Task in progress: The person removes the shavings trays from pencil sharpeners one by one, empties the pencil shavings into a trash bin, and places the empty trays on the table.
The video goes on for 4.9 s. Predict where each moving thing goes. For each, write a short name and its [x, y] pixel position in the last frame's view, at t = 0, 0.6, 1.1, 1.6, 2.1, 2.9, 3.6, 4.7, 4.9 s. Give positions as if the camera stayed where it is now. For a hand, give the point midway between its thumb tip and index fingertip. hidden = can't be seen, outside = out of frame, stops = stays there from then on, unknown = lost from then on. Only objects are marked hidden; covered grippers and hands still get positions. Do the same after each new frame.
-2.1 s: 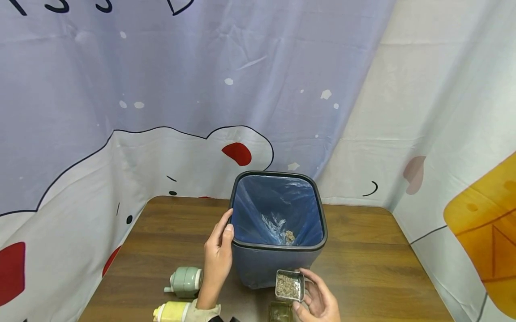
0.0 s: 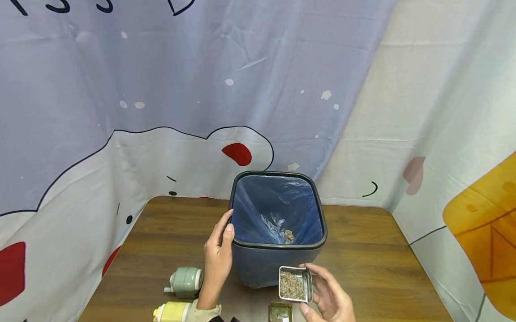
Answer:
smoky gray transparent shavings tray: [295, 284] [297, 281] [301, 281] [301, 280] [298, 270] [293, 244] [291, 228] [290, 211] [290, 209]
right hand: [302, 282] [305, 279] [309, 280] [309, 278] [305, 269] [299, 242] [296, 226] [294, 210] [294, 208]

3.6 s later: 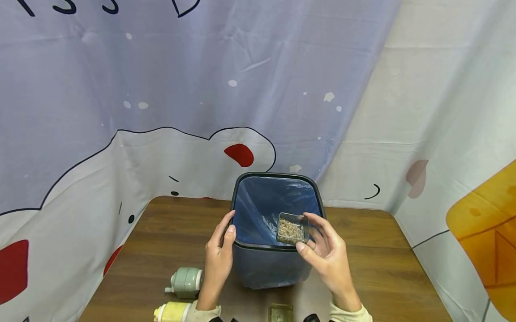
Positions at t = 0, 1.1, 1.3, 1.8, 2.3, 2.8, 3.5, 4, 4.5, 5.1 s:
smoky gray transparent shavings tray: [293, 229] [292, 212] [292, 210] [294, 205] [291, 206] [290, 206] [292, 207] [294, 209] [295, 210] [294, 214]
right hand: [298, 228] [296, 212] [296, 210] [298, 205] [296, 208] [294, 208] [293, 210] [292, 210] [287, 212] [286, 215]

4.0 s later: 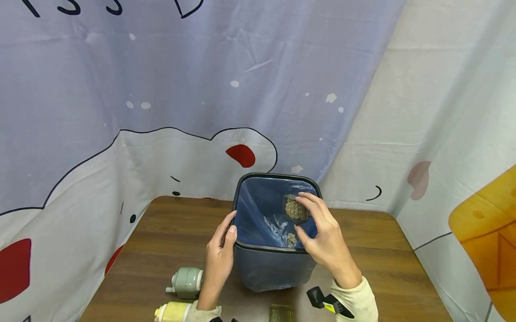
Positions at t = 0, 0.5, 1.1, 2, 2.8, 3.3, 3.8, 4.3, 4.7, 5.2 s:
smoky gray transparent shavings tray: [296, 209] [297, 211] [296, 214] [295, 216] [289, 213] [291, 213] [293, 212] [293, 214] [292, 217] [296, 226]
right hand: [294, 211] [289, 213] [287, 216] [286, 216] [287, 214] [296, 213] [298, 212] [297, 214] [297, 216] [301, 225]

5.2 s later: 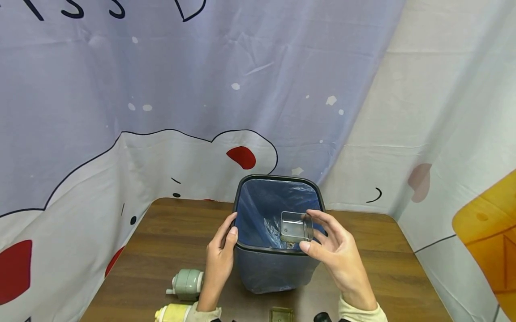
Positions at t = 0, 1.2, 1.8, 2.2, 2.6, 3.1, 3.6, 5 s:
smoky gray transparent shavings tray: [297, 227] [296, 258] [299, 269] [300, 275] [297, 279] [294, 280] [294, 282] [282, 296]
right hand: [302, 226] [304, 257] [305, 267] [308, 274] [306, 277] [302, 278] [302, 279] [289, 294]

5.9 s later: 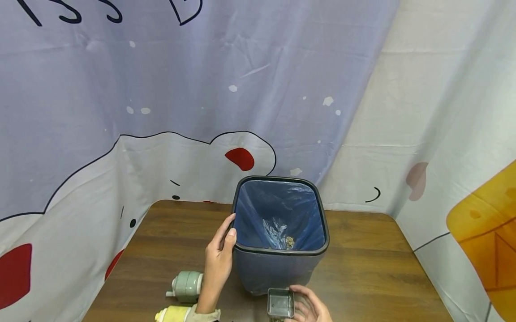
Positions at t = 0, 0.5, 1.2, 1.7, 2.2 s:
smoky gray transparent shavings tray: [281, 302] [278, 307] [275, 308] [271, 309] [258, 311]
right hand: [289, 302] [288, 303] [285, 304] [279, 305] [268, 305]

